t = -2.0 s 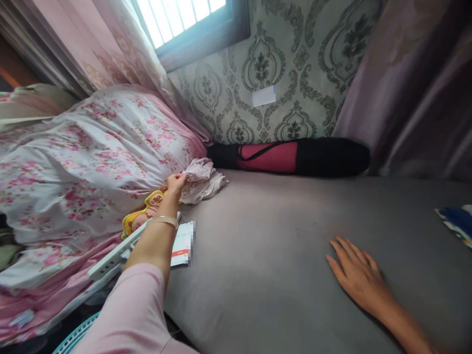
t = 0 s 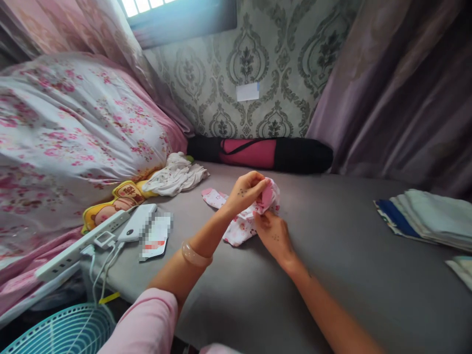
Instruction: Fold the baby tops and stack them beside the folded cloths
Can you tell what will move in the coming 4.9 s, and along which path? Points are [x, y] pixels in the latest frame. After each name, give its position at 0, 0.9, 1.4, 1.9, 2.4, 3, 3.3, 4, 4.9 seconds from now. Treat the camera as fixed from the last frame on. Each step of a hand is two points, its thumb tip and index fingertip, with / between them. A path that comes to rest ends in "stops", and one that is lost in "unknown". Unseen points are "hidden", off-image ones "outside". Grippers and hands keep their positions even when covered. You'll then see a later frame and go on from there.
pink patterned long-sleeve baby top: [247, 218] [286, 244] [284, 247] [282, 238] [284, 236] [282, 231] [284, 197] [291, 196] [291, 182]
left hand: [274, 179]/[266, 186] [288, 224]/[275, 231] [300, 215]/[305, 214] [265, 210]/[273, 201] [269, 202]/[266, 203] [267, 191]/[260, 192] [267, 136]/[262, 141] [276, 142]/[269, 141] [269, 116]/[269, 118]
right hand: [254, 214]/[253, 220] [308, 214]/[311, 217] [306, 211]/[299, 202] [311, 207]/[310, 215] [324, 211]/[318, 207] [324, 201]/[313, 196] [332, 143]/[328, 143] [333, 150]/[329, 153] [345, 113]/[339, 114]

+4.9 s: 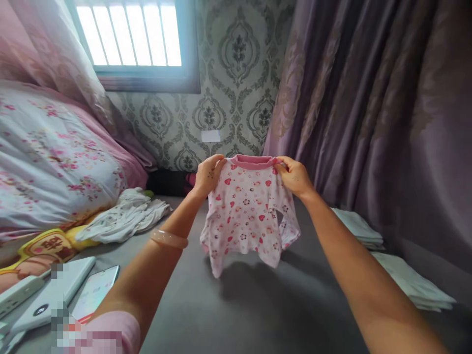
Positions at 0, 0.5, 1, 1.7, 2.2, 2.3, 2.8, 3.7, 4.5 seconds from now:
pink patterned long-sleeve baby top: [246, 209] [250, 198] [244, 283] [242, 297] [241, 277] [241, 272] [241, 274] [247, 266] [249, 265]
left hand: [225, 160]/[226, 160] [210, 172]/[214, 164] [210, 203]/[210, 202] [224, 231]/[221, 233] [227, 221]/[224, 223] [227, 220]/[225, 222] [234, 220]/[233, 221] [252, 247]/[255, 244] [268, 238]/[271, 236]
right hand: [272, 161]/[271, 160] [290, 175]/[287, 162] [280, 213]/[269, 208] [259, 233]/[258, 233] [259, 223]/[260, 223] [259, 222]/[261, 222] [255, 221]/[256, 222] [299, 262]/[317, 285] [333, 245]/[322, 238]

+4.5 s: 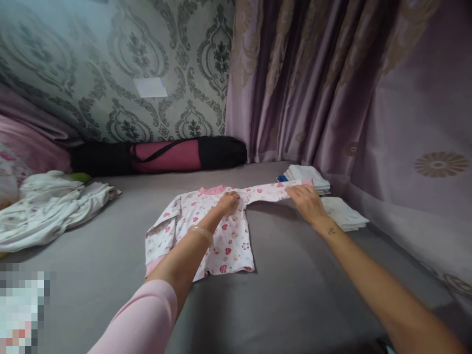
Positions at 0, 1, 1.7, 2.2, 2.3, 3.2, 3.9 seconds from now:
left hand: [236, 203]/[240, 200] [238, 189]/[240, 188] [243, 189]/[244, 190] [245, 189]/[246, 190] [249, 190]/[251, 191] [257, 188]/[256, 190] [269, 189]/[268, 192]
right hand: [293, 198]/[284, 194] [294, 199]/[291, 200] [257, 207]/[252, 207] [257, 209]/[253, 209] [258, 207]/[256, 206] [265, 206]/[261, 209] [277, 208]/[275, 208]

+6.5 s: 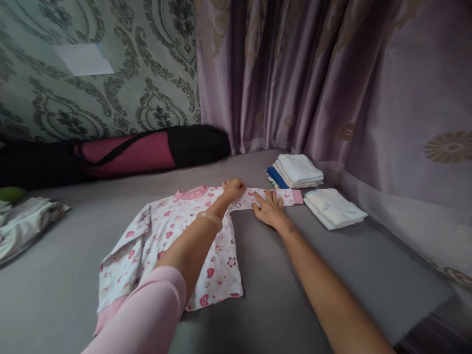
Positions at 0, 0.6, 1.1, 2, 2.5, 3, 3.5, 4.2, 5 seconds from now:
pink patterned long-sleeve baby top: [194, 241] [192, 245] [192, 245] [192, 245] [188, 245] [180, 252] [180, 252] [173, 262] [192, 248]
left hand: [244, 187]/[244, 189] [232, 187]/[230, 179] [242, 294]/[238, 279] [250, 294]/[250, 298] [255, 289]/[251, 293] [243, 314]/[242, 301] [88, 295]/[87, 311] [11, 263]/[36, 252] [49, 259]/[35, 267]
right hand: [254, 204]/[255, 193] [253, 203]/[256, 193] [250, 204]/[251, 193] [236, 206]/[235, 209] [217, 214]/[216, 207] [211, 223]/[214, 206] [222, 263]/[218, 247] [170, 228]/[170, 231] [165, 198]/[165, 199]

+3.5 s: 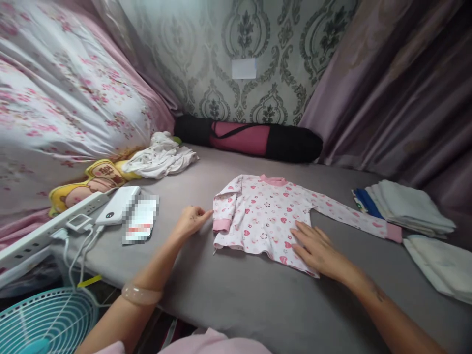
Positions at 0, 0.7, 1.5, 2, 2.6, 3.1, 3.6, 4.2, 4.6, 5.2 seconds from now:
left hand: [212, 210]/[206, 218] [195, 174]/[200, 174] [195, 182]/[188, 183] [189, 169]/[187, 169] [188, 165]/[185, 165] [189, 166]/[182, 165] [206, 215]/[203, 216] [218, 243]/[220, 233] [214, 239]/[220, 234] [207, 242]/[217, 236]
right hand: [293, 243]/[288, 231] [258, 198]/[254, 200] [253, 176]/[251, 177] [256, 176]/[253, 176] [237, 181]/[240, 175] [235, 182]/[240, 175] [282, 211]/[278, 207] [315, 275]/[309, 264] [329, 270]/[315, 267] [326, 273]/[319, 278]

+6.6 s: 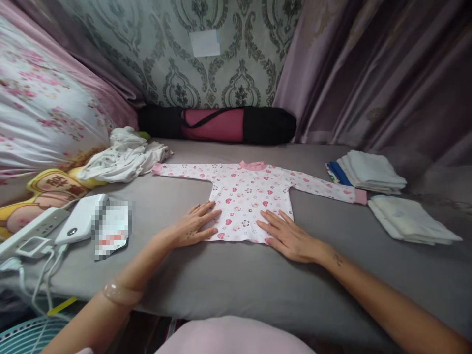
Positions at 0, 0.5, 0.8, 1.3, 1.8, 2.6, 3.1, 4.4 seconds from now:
left hand: [214, 231]/[222, 212] [201, 212]/[202, 210] [204, 213]/[201, 217] [205, 219]/[197, 224] [201, 224]/[196, 228] [190, 230]/[189, 234] [216, 226]/[219, 211] [219, 224]/[227, 217]
right hand: [269, 242]/[257, 223] [267, 224]/[257, 220] [238, 196]/[239, 183] [232, 255]/[223, 230] [225, 186]/[223, 178] [196, 240]/[196, 220] [247, 212]/[249, 197] [387, 191]/[378, 192]

